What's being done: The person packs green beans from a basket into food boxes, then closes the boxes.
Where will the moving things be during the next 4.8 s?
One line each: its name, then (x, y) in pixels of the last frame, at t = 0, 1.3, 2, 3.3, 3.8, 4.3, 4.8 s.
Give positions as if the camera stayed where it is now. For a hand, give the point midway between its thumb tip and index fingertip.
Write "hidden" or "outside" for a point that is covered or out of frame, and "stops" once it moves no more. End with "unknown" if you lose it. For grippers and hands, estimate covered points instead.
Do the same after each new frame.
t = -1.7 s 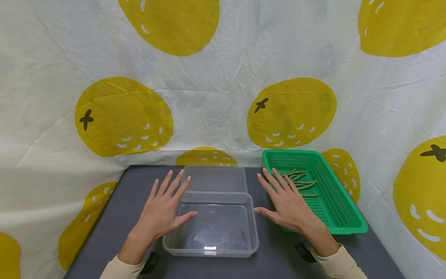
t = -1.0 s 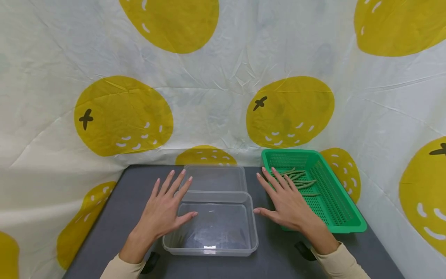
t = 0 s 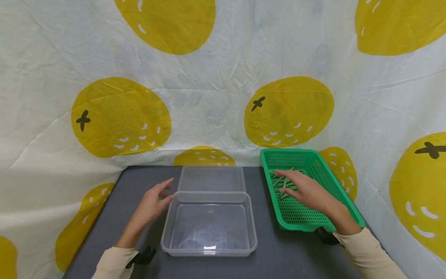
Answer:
green bean: (298, 193) (298, 193) (298, 193) (295, 190) (293, 188) (293, 183) (287, 181)
left hand: (176, 189) (175, 201) stops
right hand: (283, 183) (295, 188) (299, 193) (303, 192) (303, 189) (303, 186) (297, 184)

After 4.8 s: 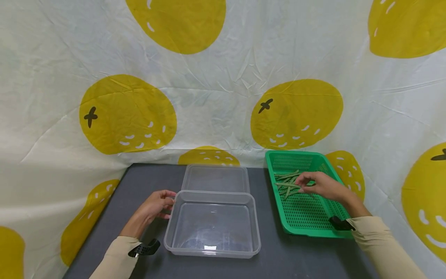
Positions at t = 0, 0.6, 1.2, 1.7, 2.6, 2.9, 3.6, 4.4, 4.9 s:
green bean: (294, 186) (278, 185) (263, 188) (252, 191) (231, 203) (226, 208) (223, 240) stops
right hand: (303, 189) (289, 189) (272, 192) (261, 196) (239, 207) (233, 212) (241, 206) (273, 193) (286, 189)

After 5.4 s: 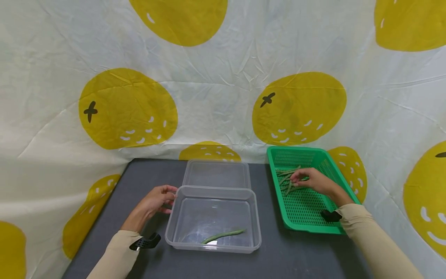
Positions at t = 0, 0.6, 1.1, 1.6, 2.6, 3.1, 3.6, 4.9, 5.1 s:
green bean: (306, 185) (306, 185) (306, 185) (302, 189) (301, 190) (299, 186) (294, 180) (270, 185) (266, 185)
right hand: (298, 183) (304, 184) (306, 188) (308, 191) (308, 193) (306, 187) (299, 184) (276, 188) (272, 190)

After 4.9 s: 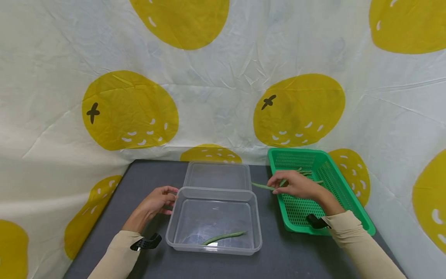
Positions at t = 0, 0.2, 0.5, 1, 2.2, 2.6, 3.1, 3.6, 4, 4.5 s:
green bean: (270, 188) (267, 189) (262, 190) (254, 190) (233, 199) (231, 204) (226, 221) stops
right hand: (276, 191) (273, 192) (268, 194) (259, 193) (240, 201) (236, 204) (242, 201) (254, 197) (264, 193) (279, 184)

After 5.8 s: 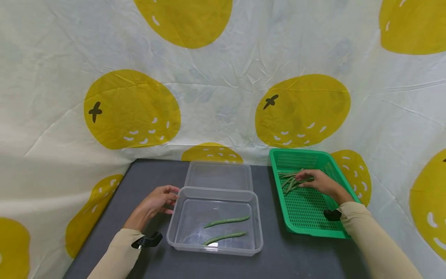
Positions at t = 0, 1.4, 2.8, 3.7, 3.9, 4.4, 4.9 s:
green bean: (300, 186) (301, 192) (301, 188) (306, 179) (302, 178) (289, 179) (277, 183)
right hand: (304, 183) (310, 193) (311, 190) (315, 182) (311, 181) (298, 182) (287, 185)

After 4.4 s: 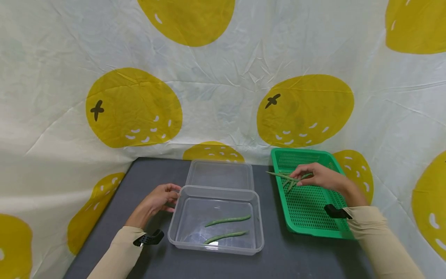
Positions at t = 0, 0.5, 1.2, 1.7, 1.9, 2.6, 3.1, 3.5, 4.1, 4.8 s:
green bean: (291, 178) (278, 182) (263, 188) (250, 193) (246, 195) (230, 210) (225, 225) stops
right hand: (300, 182) (288, 185) (270, 192) (259, 197) (254, 200) (240, 210) (246, 206) (255, 203) (272, 194) (290, 184)

